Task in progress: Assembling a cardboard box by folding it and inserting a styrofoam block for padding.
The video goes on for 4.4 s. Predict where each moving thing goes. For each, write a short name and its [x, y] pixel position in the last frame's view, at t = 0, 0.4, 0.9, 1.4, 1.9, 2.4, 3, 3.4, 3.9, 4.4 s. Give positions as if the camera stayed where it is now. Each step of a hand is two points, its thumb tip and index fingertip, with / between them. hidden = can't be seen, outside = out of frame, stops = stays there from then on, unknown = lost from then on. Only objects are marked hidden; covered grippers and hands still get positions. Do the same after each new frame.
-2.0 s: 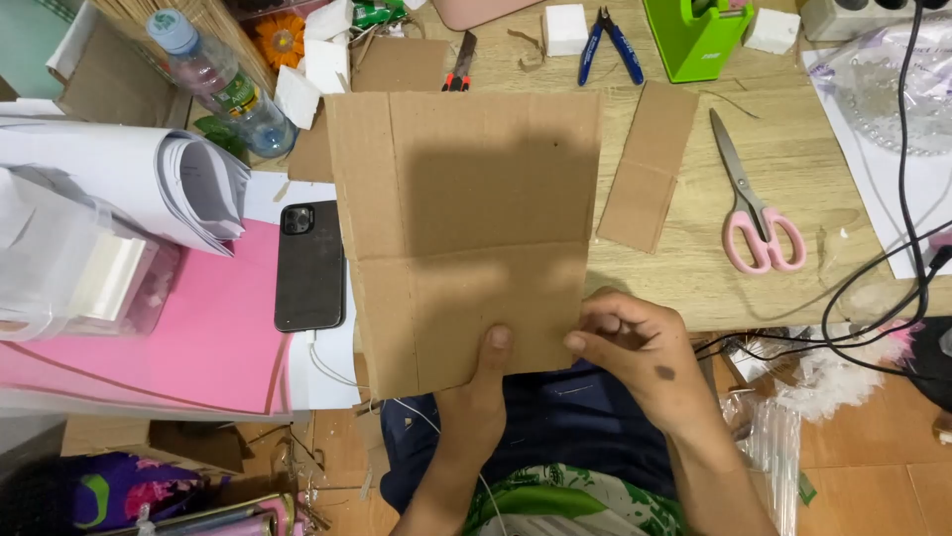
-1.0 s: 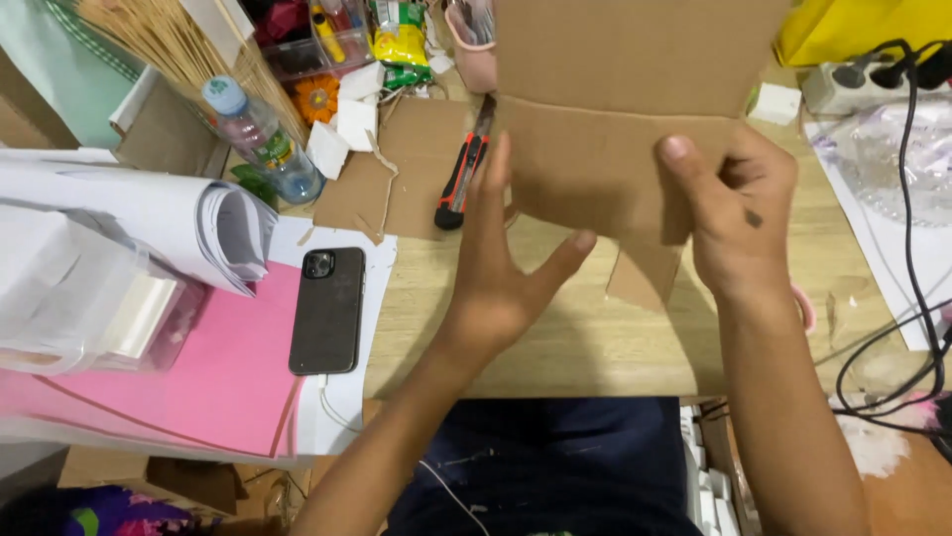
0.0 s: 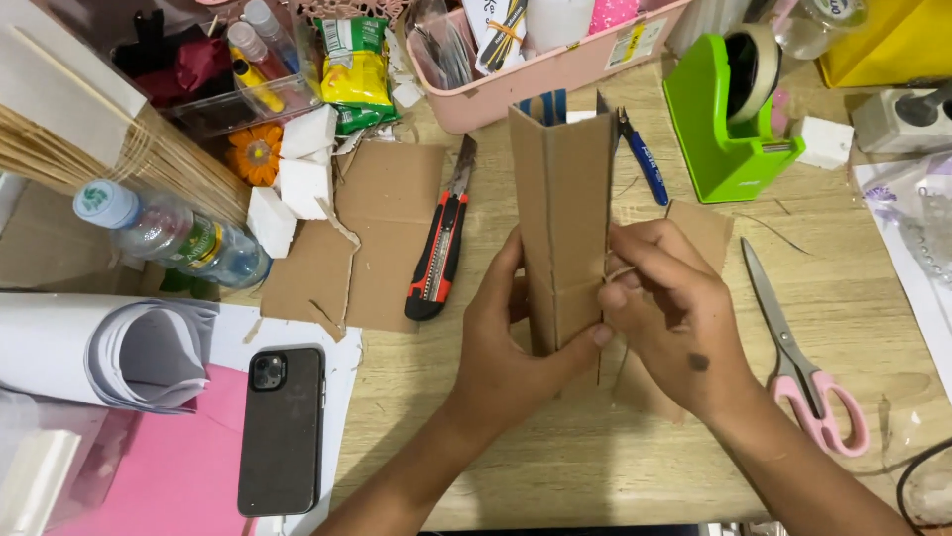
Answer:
large creased cardboard sheet: [565, 231] [598, 233] [572, 359] [596, 369] [616, 368] [617, 354] [614, 358] [620, 370] [650, 355] [711, 266]
left hand: [604, 330]/[535, 220] [609, 348]/[556, 231] [543, 306]/[525, 255] [574, 316]/[539, 280] [582, 312]/[556, 287] [583, 319]/[550, 289] [590, 322]/[548, 284] [591, 322]/[556, 278] [583, 321]/[584, 258] [605, 328]/[578, 250]
right hand: [606, 291]/[605, 228] [589, 330]/[607, 308] [588, 374]/[578, 264] [593, 356]/[572, 307] [593, 344]/[587, 292] [572, 354]/[578, 282] [564, 376]/[572, 285] [576, 354]/[580, 299] [619, 331]/[600, 284] [671, 321]/[667, 241]

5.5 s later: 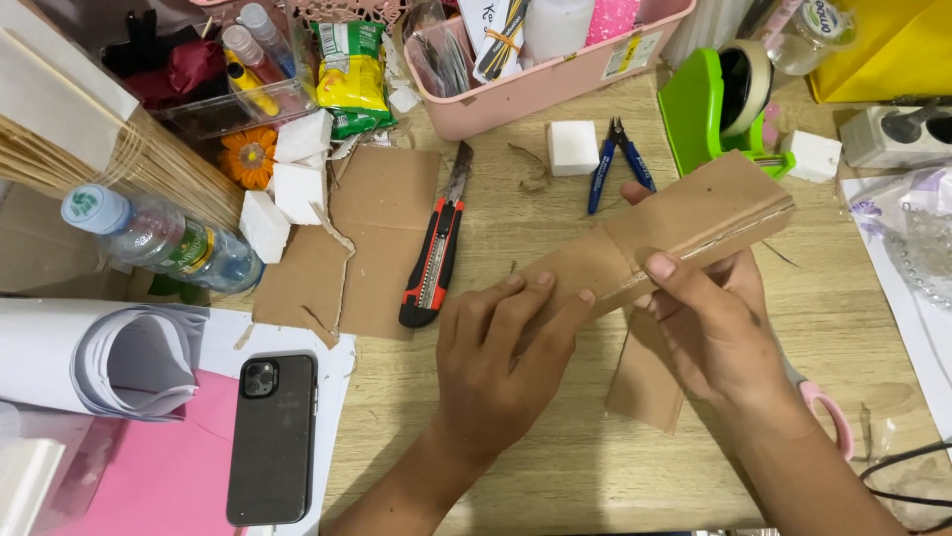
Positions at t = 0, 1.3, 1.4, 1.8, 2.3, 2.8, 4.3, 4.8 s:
large creased cardboard sheet: [654, 246] [540, 245] [548, 251] [510, 236] [504, 245] [519, 292] [577, 322] hidden
white styrofoam block: [573, 147] [573, 147] [573, 147] [573, 147] [558, 139] [713, 153] [774, 392] hidden
left hand: [573, 308]/[586, 299] [538, 310]/[434, 246] [553, 319]/[438, 250] [548, 303]/[411, 224] [553, 323]/[417, 223] [524, 350]/[429, 227] [604, 402]/[516, 321] unknown
right hand: [652, 257]/[653, 195] [592, 274]/[620, 176] [575, 277]/[591, 177] [569, 241]/[583, 192] [579, 219]/[566, 148] [716, 201]/[734, 125] [617, 400]/[651, 346] outside

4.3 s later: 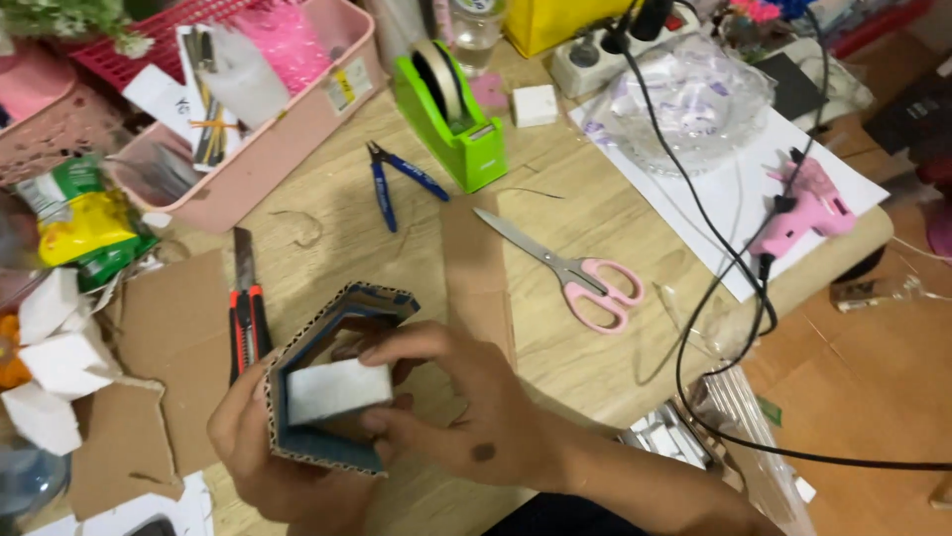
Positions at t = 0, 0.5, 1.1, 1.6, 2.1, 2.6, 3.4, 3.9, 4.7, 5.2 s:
large creased cardboard sheet: [327, 365] hidden hidden [710, 228] [701, 237] [540, 425] [253, 318] [314, 343] [278, 352] [279, 349]
white styrofoam block: [339, 390] hidden hidden hidden [766, 252] [588, 436] [318, 316] [283, 357] [290, 421] [311, 409]
right hand: [370, 419]/[372, 359] [601, 470]/[591, 483] [887, 316]/[878, 294] [828, 256]/[833, 235] [826, 273]/[825, 252] [668, 499]/[654, 499] [334, 322]/[296, 271] [378, 425]/[347, 316] [364, 401]/[314, 368] [368, 377]/[352, 343]

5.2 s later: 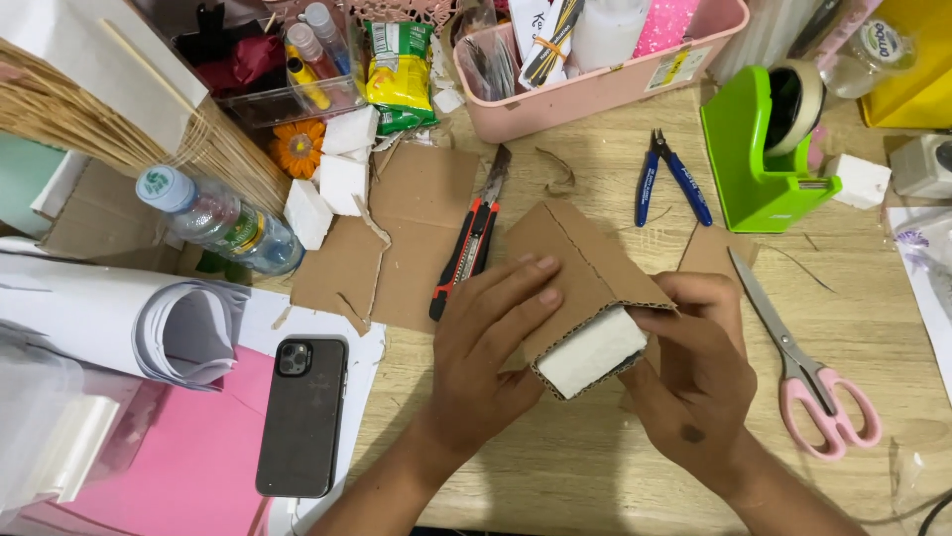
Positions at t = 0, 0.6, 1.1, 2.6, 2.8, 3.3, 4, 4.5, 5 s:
white styrofoam block: [591, 351] [588, 363] [614, 345] [612, 346] [611, 336] [619, 347] [595, 365] [660, 325] [608, 344]
left hand: [558, 330]/[555, 294] [563, 356]/[549, 308] [574, 349]/[558, 297] [563, 334]/[553, 280] [551, 334]/[552, 282] [577, 353]/[565, 292] [555, 346]/[567, 308] [570, 344]/[549, 291] [566, 342]/[556, 291]
right hand: [627, 351]/[639, 316] [631, 341]/[633, 328] [629, 370]/[665, 306] [663, 362]/[668, 318] [676, 324]/[659, 308] [668, 336]/[663, 287] [674, 347]/[655, 239] [637, 378]/[749, 311] [654, 357]/[670, 319]

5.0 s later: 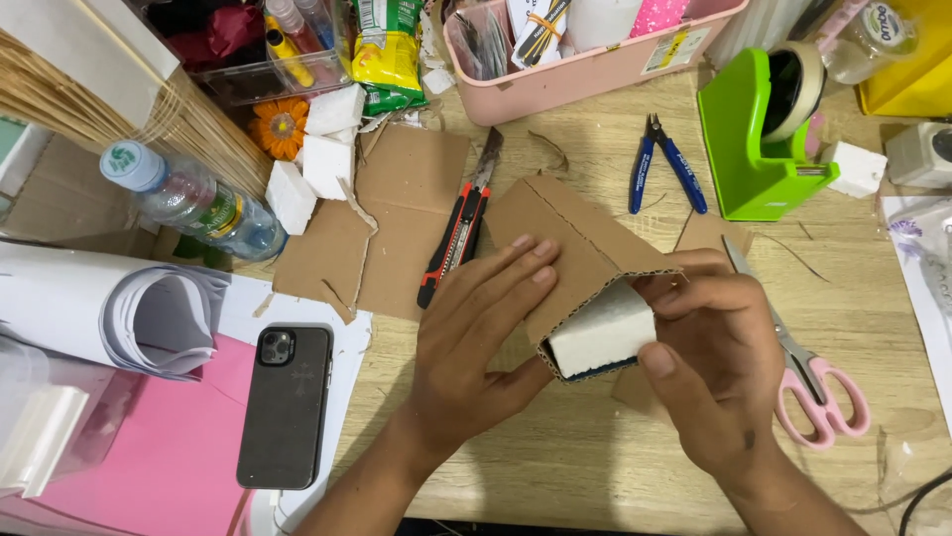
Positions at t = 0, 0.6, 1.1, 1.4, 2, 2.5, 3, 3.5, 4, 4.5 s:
white styrofoam block: [602, 332] [588, 335] [581, 339] [586, 339] [572, 326] [594, 332] [627, 325] [608, 335] [598, 346] [579, 347]
left hand: [559, 330]/[550, 276] [543, 321]/[546, 273] [553, 328]/[544, 284] [543, 325]/[550, 285] [543, 318]/[529, 272] [560, 330]/[546, 276] [563, 328]/[546, 274] [564, 331]/[552, 277] [567, 336]/[559, 281] [547, 332]/[549, 289]
right hand: [650, 345]/[667, 306] [641, 350]/[648, 318] [623, 336]/[640, 314] [630, 330]/[645, 314] [605, 347]/[627, 306] [628, 357]/[657, 303] [599, 381]/[722, 315] [627, 364]/[688, 326] [604, 373]/[658, 334] [600, 353]/[633, 330]

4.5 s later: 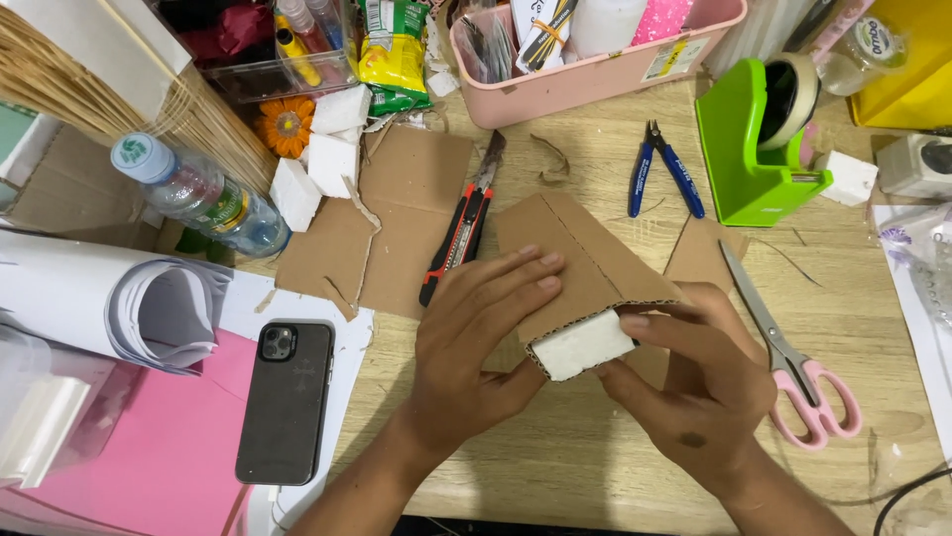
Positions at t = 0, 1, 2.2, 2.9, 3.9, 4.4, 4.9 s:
large creased cardboard sheet: [583, 271] [592, 280] [605, 271] [587, 273] [604, 286] [602, 290] [611, 290]
white styrofoam block: [582, 344] [585, 350] [491, 307] [602, 322] [617, 338] [611, 336] [615, 330]
left hand: [552, 328]/[555, 285] [572, 346]/[552, 294] [578, 351]/[486, 279] [586, 349]/[565, 291] [573, 349]/[550, 300] [574, 353]/[567, 294] [574, 349]/[580, 300]
right hand: [602, 350]/[635, 327] [565, 391]/[632, 323] [570, 320]/[576, 300] [590, 329]/[609, 268] [592, 352]/[620, 285] [583, 353]/[610, 303] [583, 340]/[639, 293]

